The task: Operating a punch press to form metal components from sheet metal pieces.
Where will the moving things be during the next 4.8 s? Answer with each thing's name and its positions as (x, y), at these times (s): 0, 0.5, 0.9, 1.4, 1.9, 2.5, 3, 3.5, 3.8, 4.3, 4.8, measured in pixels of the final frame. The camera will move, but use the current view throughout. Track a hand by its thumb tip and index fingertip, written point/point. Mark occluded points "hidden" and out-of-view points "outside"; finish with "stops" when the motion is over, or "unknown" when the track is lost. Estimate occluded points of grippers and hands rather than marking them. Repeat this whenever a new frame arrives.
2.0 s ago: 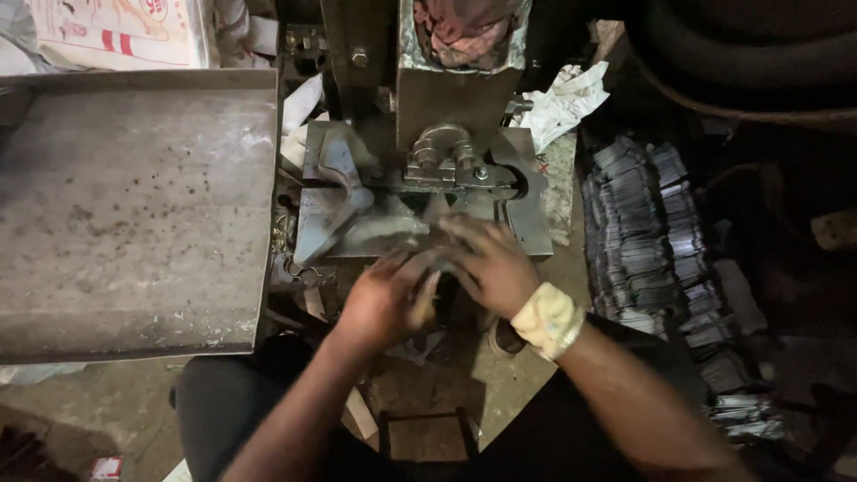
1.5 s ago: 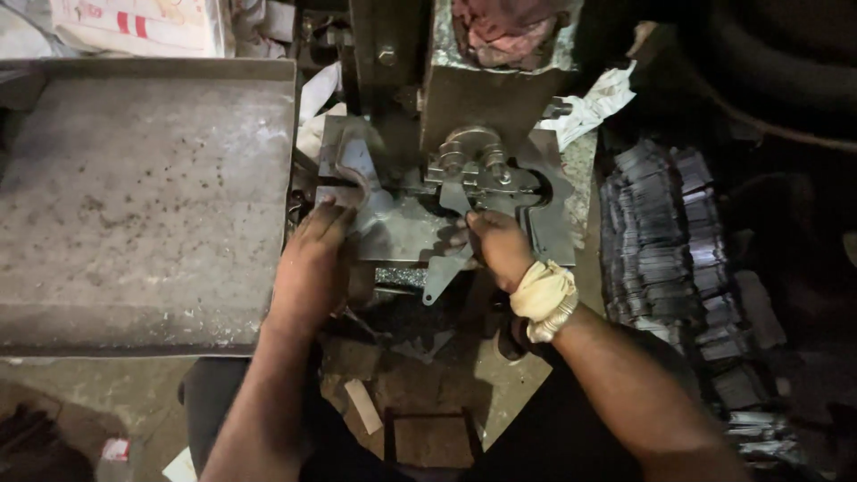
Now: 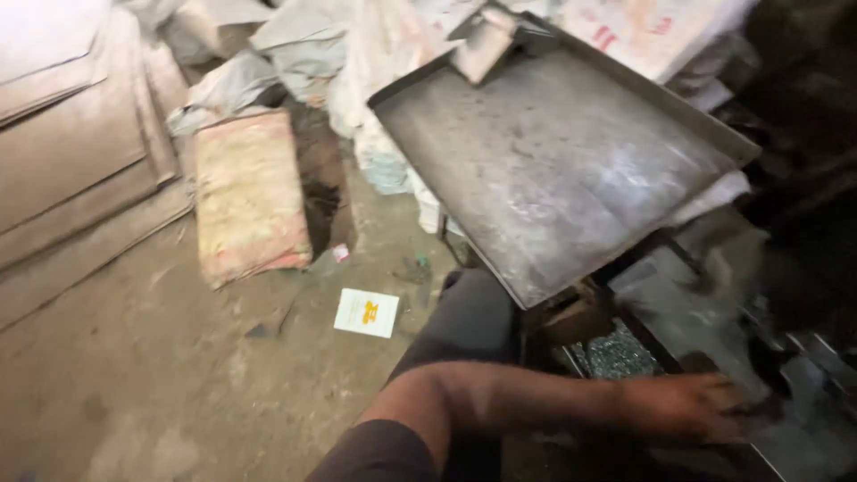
flat notched metal plate: (844, 436) outside outside outside outside hidden hidden hidden hidden hidden hidden
flat notched metal plate: (747, 369) (740, 383) (734, 394) (720, 382) (725, 386) outside outside outside outside outside hidden
flat notched metal plate: (707, 270) (707, 270) (707, 270) (707, 270) (727, 375) (773, 385) (764, 390) (726, 403) (719, 374) (721, 378) outside
flat notched metal plate: hidden hidden hidden hidden (668, 271) (668, 271) (668, 271) (668, 271) (668, 271) (711, 353) (734, 376)
left hand: (712, 427)/(747, 418) (696, 398)/(726, 383) (648, 304)/(653, 279) (630, 293)/(659, 276) (672, 390)/(706, 382) (697, 400)/(741, 386) (707, 406)/(745, 389) (662, 315)/(692, 288) (626, 287)/(656, 267) (677, 372)/(704, 361) (706, 402)/(738, 382)

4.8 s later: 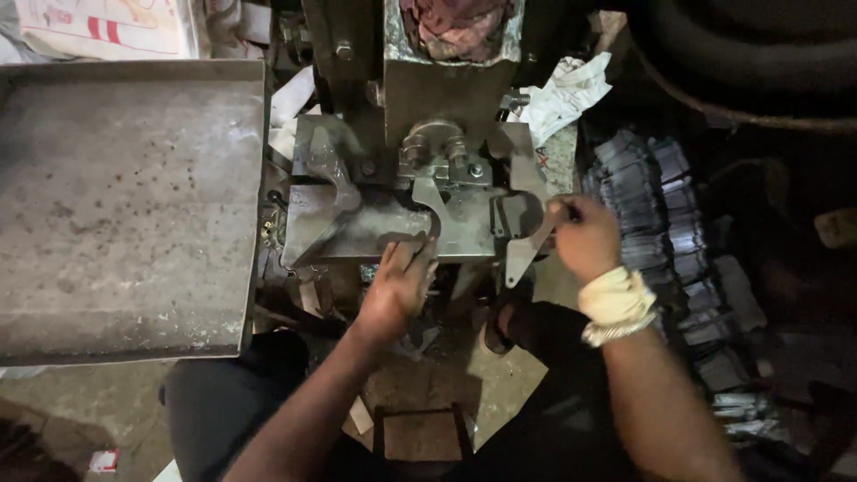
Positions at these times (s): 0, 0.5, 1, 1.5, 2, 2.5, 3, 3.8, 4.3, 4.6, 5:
flat notched metal plate: (538, 208) (529, 180) (523, 180) (523, 180) (523, 180) (523, 180) (523, 180) (523, 180) hidden hidden hidden
flat notched metal plate: (443, 228) (441, 225) (432, 227) (434, 249) (427, 266) (437, 243) (432, 235) (479, 251) (525, 182) stops
flat notched metal plate: (344, 195) (344, 195) (344, 195) (344, 195) (344, 195) (344, 195) (364, 211) (436, 231) (441, 224) (443, 233) (428, 236)
left hand: (431, 269)/(432, 239) (422, 271)/(425, 241) (415, 276)/(415, 243) (306, 251)/(300, 211) (311, 246)/(314, 214) (318, 260)/(316, 209) (340, 250)/(342, 221) (411, 278)/(422, 249) (425, 278)/(429, 244) (427, 276)/(428, 245) (419, 287)/(418, 257)
right hand: (550, 206)/(548, 201) (528, 167)/(534, 157) (429, 259)/(416, 228) (435, 219)/(426, 234) (429, 248)/(420, 260) (447, 218)/(437, 230) (438, 206)/(428, 218) (493, 240)/(493, 233) (526, 160)/(534, 155) (486, 228)/(487, 208) (434, 269)/(420, 239)

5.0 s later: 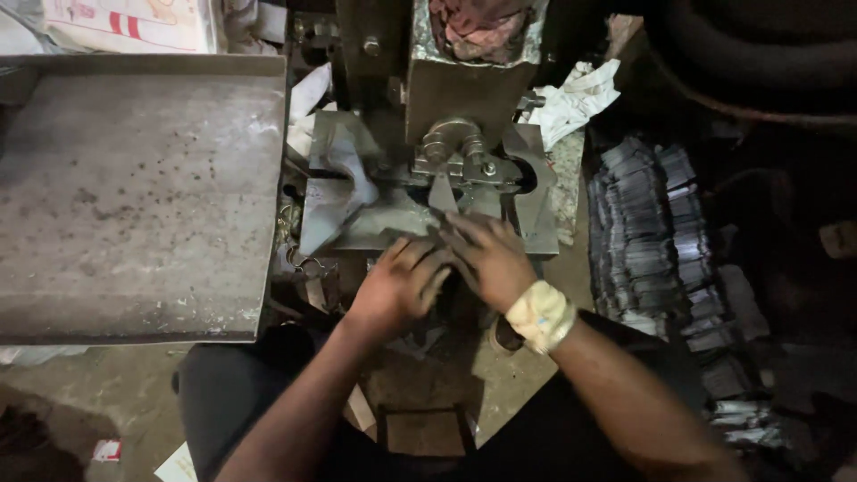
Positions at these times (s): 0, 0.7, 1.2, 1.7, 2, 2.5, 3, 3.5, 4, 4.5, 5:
flat notched metal plate: (450, 228) (448, 228) (448, 232) (556, 198) (542, 181) (541, 180) (541, 180) (541, 180) (541, 180) hidden hidden
flat notched metal plate: (362, 191) (362, 191) (424, 231) (462, 223) (460, 224) (456, 225) (456, 244) (448, 231) (473, 243) (541, 186) (538, 181)
flat notched metal plate: hidden hidden hidden (363, 186) (363, 186) (363, 186) (363, 186) (363, 186) (448, 225) (458, 219) (457, 223)
left hand: (440, 276)/(441, 247) (334, 236)/(340, 196) (408, 271)/(416, 251) (449, 264)/(449, 233) (437, 270)/(446, 242) (439, 270)/(442, 242) (340, 235)/(341, 201) (339, 230)/(346, 196) (418, 269)/(428, 243) (441, 265)/(445, 237) (445, 264)/(449, 234)
right hand: (454, 260)/(444, 229) (458, 205)/(446, 213) (464, 212)/(457, 217) (572, 183)/(571, 183) (543, 163)/(552, 157) (460, 264)/(445, 222) (463, 218)/(454, 230) (453, 201)/(446, 218) (486, 222)/(482, 223) (543, 162)/(546, 160) (481, 243)/(478, 214)

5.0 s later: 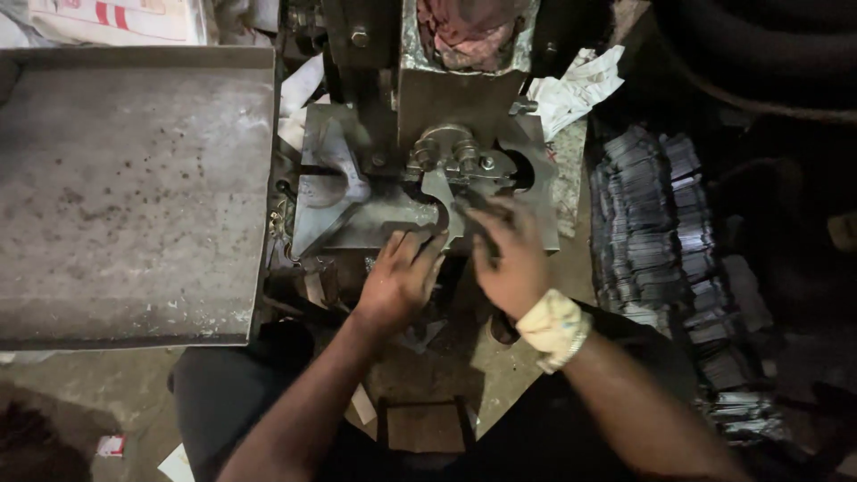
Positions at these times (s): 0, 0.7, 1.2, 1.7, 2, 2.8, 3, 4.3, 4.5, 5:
flat notched metal plate: (453, 222) (444, 233) (443, 225) (482, 237) (564, 188) (544, 175) (544, 175) (544, 175) hidden hidden
flat notched metal plate: (355, 187) (355, 187) (355, 187) (430, 227) (456, 214) (450, 218) (444, 246) (485, 245) (546, 213) (550, 170)
flat notched metal plate: hidden hidden hidden hidden (355, 182) (355, 182) (355, 182) (452, 226) (458, 222) (458, 209)
left hand: (441, 264)/(445, 234) (323, 229)/(319, 194) (328, 231)/(333, 192) (408, 267)/(424, 240) (445, 256)/(447, 226) (439, 266)/(444, 234) (414, 286)/(417, 234) (423, 275)/(433, 250) (439, 265)/(447, 233) (432, 263)/(444, 232)
right hand: (478, 242)/(474, 213) (455, 205)/(444, 216) (454, 198)/(442, 206) (507, 226)/(502, 222) (583, 179)/(581, 178) (464, 251)/(453, 211) (454, 262)/(441, 238) (501, 229)/(500, 228) (562, 206)/(566, 203) (552, 148)/(560, 144)

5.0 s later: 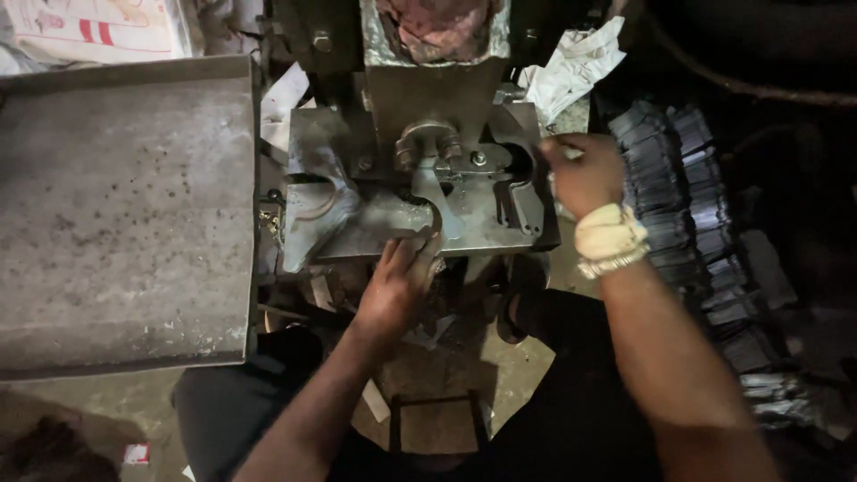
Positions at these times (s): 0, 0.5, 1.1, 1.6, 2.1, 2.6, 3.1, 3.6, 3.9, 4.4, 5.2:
flat notched metal plate: (447, 218) (441, 225) (431, 234) (433, 234) (543, 225) (535, 175) stops
flat notched metal plate: (341, 199) (341, 199) (341, 199) (341, 199) (449, 224) (444, 223) (447, 225) (450, 245) (426, 305) (440, 237) (441, 235)
flat notched metal plate: hidden hidden hidden hidden (345, 200) (345, 200) (345, 200) (345, 200) (345, 200) (345, 200) (408, 240)
left hand: (423, 274)/(434, 241) (427, 278)/(434, 248) (308, 257)/(310, 214) (325, 247)/(325, 215) (433, 269)/(437, 240) (432, 272)/(433, 240) (435, 274)/(433, 242) (431, 300)/(431, 265) (399, 308)/(397, 274) (326, 253)/(324, 212) (394, 286)/(399, 260)
right hand: (543, 149)/(551, 144) (452, 268)/(435, 227) (442, 205)/(431, 219) (444, 207)/(433, 215) (563, 211)/(562, 206) (540, 154)/(551, 148) (489, 209)/(524, 197) (457, 283)/(456, 235) (442, 311)/(433, 294) (451, 219)/(441, 232) (458, 215)/(452, 222)

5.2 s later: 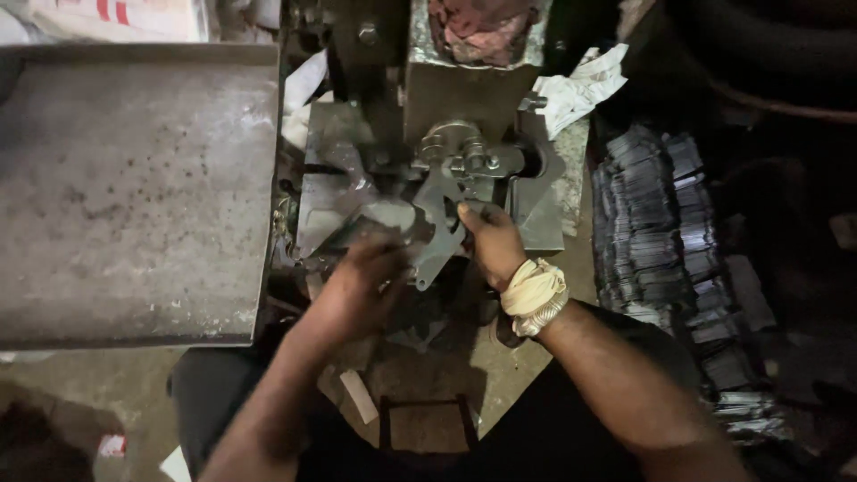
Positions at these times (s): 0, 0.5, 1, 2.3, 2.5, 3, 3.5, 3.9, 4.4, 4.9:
flat notched metal plate: (446, 228) (552, 184) (548, 162) (548, 162) (548, 162) hidden hidden hidden hidden hidden
flat notched metal plate: (418, 228) (456, 220) (459, 220) (444, 225) (443, 221) (535, 215) (540, 170) (543, 161) stops
flat notched metal plate: hidden (358, 186) (358, 186) (358, 186) (394, 201) (451, 217) (452, 217) (451, 217) (449, 236) (445, 222)
left hand: (403, 272)/(408, 247) (440, 266)/(445, 232) (442, 266)/(445, 231) (332, 237)/(333, 194) (365, 253)/(373, 215) (438, 266)/(441, 232) (431, 266)/(440, 230) (436, 265)/(439, 236) (338, 230)/(330, 197) (341, 235)/(337, 195)
right hand: (463, 208)/(457, 214) (575, 180)/(577, 176) (571, 153)/(579, 145) (454, 198)/(446, 213) (457, 199)/(448, 211) (559, 205)/(561, 200) (547, 145)/(555, 138) (467, 243)/(455, 216) (452, 225)/(444, 231) (451, 196)/(440, 208)

